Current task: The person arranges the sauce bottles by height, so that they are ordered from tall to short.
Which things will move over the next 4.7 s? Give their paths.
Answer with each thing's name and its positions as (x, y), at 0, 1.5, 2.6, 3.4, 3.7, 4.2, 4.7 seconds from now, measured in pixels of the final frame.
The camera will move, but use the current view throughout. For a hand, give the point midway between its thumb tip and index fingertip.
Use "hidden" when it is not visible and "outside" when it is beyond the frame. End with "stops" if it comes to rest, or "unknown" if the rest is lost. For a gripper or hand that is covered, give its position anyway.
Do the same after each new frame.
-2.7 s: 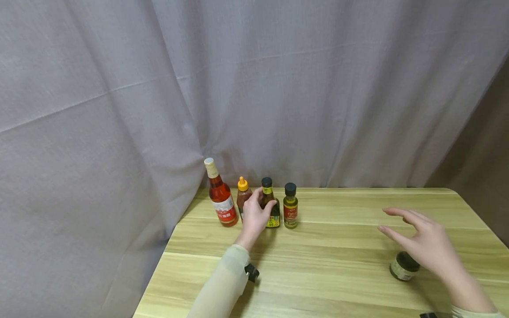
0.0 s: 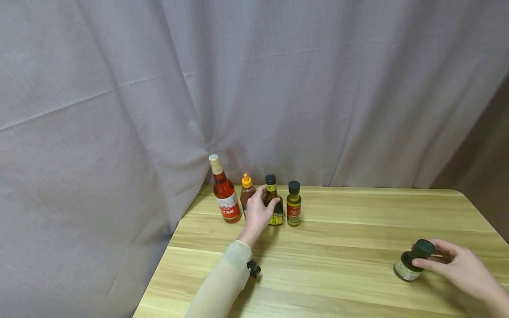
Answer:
short dark green-capped bottle with pale label: (413, 261) (399, 252) (344, 223) (326, 216) (320, 213) (313, 211) (311, 210)
right hand: (423, 251) (409, 243) (352, 215) (333, 207) (326, 205) (320, 203) (317, 202)

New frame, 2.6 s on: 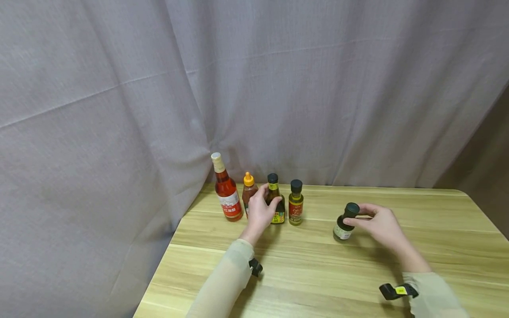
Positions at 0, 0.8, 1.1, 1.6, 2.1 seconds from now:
short dark green-capped bottle with pale label: (346, 223) (328, 215) (321, 212) (315, 210) (313, 210)
right hand: (354, 214) (336, 206) (328, 204) (322, 202) (319, 201)

